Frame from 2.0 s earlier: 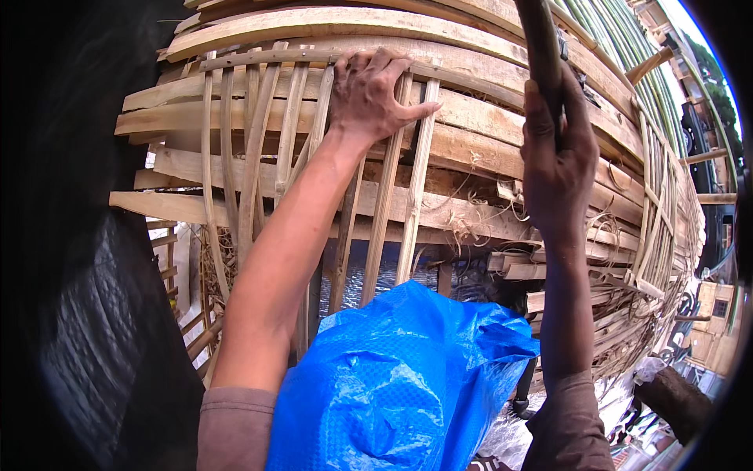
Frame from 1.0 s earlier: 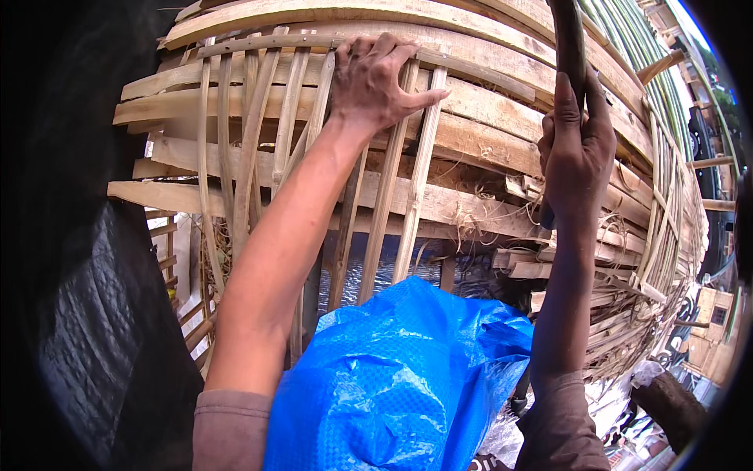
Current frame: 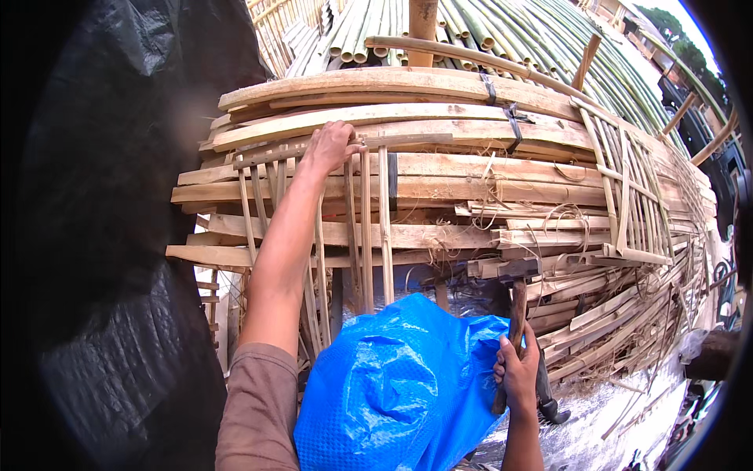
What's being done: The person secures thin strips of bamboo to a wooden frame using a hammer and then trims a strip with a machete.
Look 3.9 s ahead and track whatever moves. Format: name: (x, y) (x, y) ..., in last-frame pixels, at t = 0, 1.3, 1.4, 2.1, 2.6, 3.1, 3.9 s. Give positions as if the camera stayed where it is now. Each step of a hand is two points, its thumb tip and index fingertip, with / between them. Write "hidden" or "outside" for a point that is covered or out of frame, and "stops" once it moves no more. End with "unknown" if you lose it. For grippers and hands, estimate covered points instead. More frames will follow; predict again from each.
bamboo slat frame: (318, 230) (169, 32) outside (329, 123) (334, 121) (328, 106) (321, 113)
hammer with wooden handle: (518, 318) (519, 355) (517, 354) (514, 359) (517, 345) (494, 301) (443, 198)
right hand: (503, 338)/(514, 319) (504, 368)/(515, 352) (502, 367)/(513, 351) (497, 376)/(511, 360) (500, 367)/(516, 349) (483, 324)/(495, 303) (434, 209)/(440, 198)

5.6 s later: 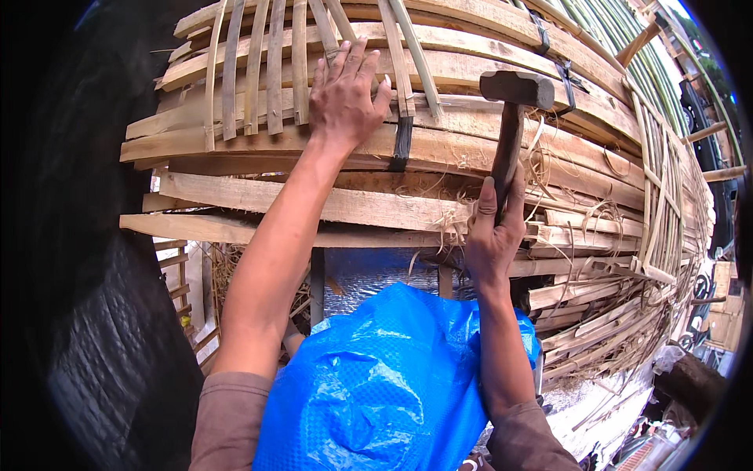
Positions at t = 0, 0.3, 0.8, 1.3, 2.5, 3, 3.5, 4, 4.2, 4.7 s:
bamboo slat frame: (308, 45) (308, 48) (309, 50) (309, 50) (323, 27) stops
hammer with wooden handle: (507, 151) (488, 141) (466, 148) (480, 153) (486, 162) stops
left hand: (382, 83)/(371, 51) (381, 83)/(372, 51) (384, 82)/(373, 50) (380, 81)/(371, 49) (442, 109)/(410, 55) (429, 125)/(405, 55) (429, 124)/(407, 57) (407, 132)/(394, 68) (383, 134)/(368, 74) (393, 125)/(373, 73)
right hand: (479, 184)/(503, 159) (471, 176)/(497, 148) (467, 183)/(497, 151) (468, 186)/(496, 155) (472, 183)/(486, 167) stops

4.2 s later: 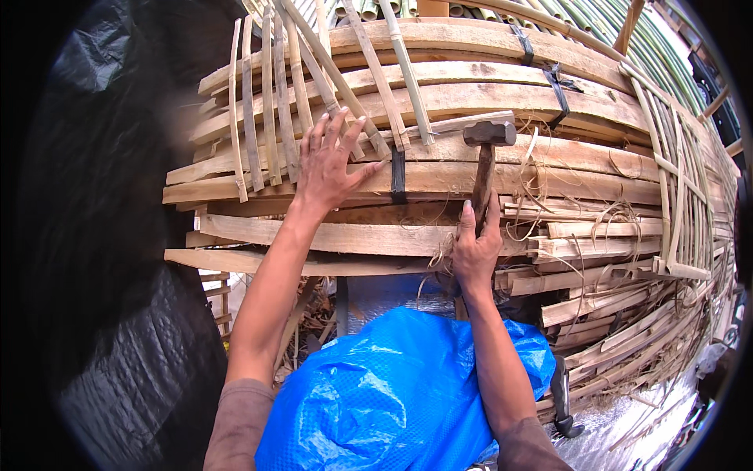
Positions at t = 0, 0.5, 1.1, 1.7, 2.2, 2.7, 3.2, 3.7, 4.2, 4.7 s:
left hand: (386, 171)/(364, 118) (394, 161)/(369, 117) (379, 152)/(337, 109) (377, 159)/(327, 113) (357, 111)/(320, 101) (349, 112)/(321, 95) (359, 108)/(329, 92) (354, 110)/(335, 108) (357, 117)/(333, 133) (355, 118)/(334, 129)

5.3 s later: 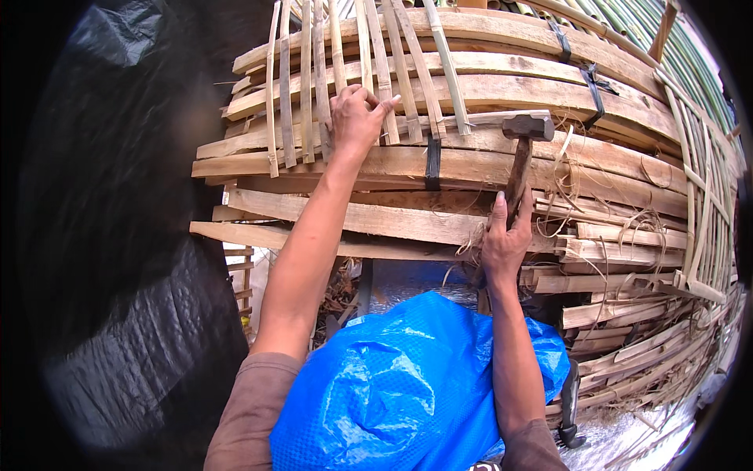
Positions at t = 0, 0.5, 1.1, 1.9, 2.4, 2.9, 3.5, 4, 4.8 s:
bamboo slat frame: (351, 66) (351, 66) (350, 66) (351, 69) (352, 71) (353, 66) (343, 73) (349, 82) (349, 82)
hammer with wooden handle: (518, 177) (517, 177) (516, 176) (518, 176) (517, 177) (516, 175) (531, 196) (581, 332) (564, 453)
left hand: (399, 102)/(374, 106) (399, 113)/(378, 87) (394, 120)/(381, 103) (388, 130)/(378, 119) (441, 155)/(429, 111) (457, 146)/(455, 106) (427, 175)/(438, 141) (423, 266)/(428, 242) (333, 339)/(329, 327)
right hand: (501, 198)/(519, 184) (500, 198)/(519, 184) (500, 196)/(517, 182) (500, 198)/(519, 184) (500, 198)/(519, 183) (501, 197)/(518, 182) (513, 210)/(526, 190) (556, 356)/(585, 312) (537, 463)/(566, 454)

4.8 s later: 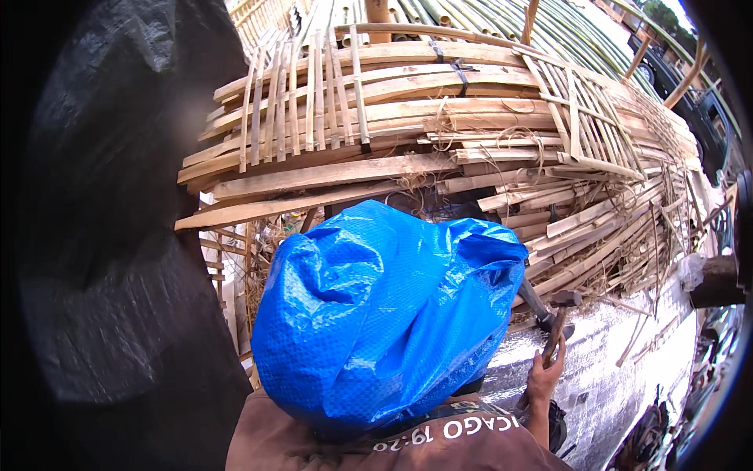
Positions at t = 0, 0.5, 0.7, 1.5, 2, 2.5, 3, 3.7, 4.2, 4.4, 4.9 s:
hammer with wooden handle: (555, 330) (499, 378) stops
short pointed bamboo strip: (629, 341) (629, 341) (629, 341) (629, 341) (629, 341) (642, 295) (659, 290) (655, 133) (339, 29) (348, 82) (372, 45)
left hand: (311, 306)/(305, 299) (289, 305)/(285, 301) (288, 299)/(285, 295) (287, 287)/(285, 284) (288, 283)/(286, 279) (290, 277)/(289, 274) (289, 275)/(289, 271) (334, 102)/(338, 80) (373, 14)/(373, 10) outside outside
right hand: (538, 354)/(560, 336) (491, 400)/(507, 387) (516, 379)/(528, 369) (588, 300)/(602, 298) (599, 293)/(603, 293) (642, 315)/(646, 312) (681, 296)/(684, 295) (683, 122)/(694, 108) (430, 58)/(445, 19) (517, 218)/(527, 196) (531, 324)/(550, 306)

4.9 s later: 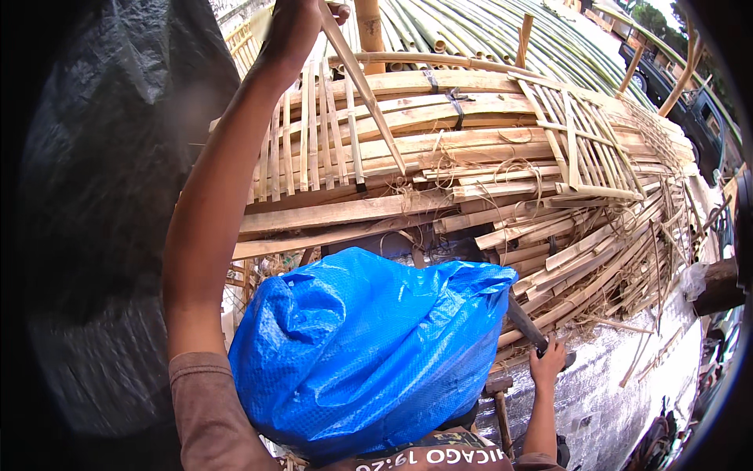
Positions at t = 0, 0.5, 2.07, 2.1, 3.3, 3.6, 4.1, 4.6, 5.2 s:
short pointed bamboo strip: (362, 85) (333, 36) (376, 69) (379, 67) (369, 48) (374, 55) (384, 60) (408, 64) (398, 69)
machete with black handle: (524, 324) (521, 324) (549, 376) (553, 375) (372, 124) (329, 106) (337, 116) (348, 126) (367, 144)
right hand: (532, 354)/(551, 336) (532, 353)/(552, 335) (551, 437)/(560, 420) (553, 434)/(563, 416) (376, 210)/(387, 192) (359, 213)/(374, 188) (363, 215)/(377, 192) (369, 222)/(382, 201) (379, 239)/(390, 225)

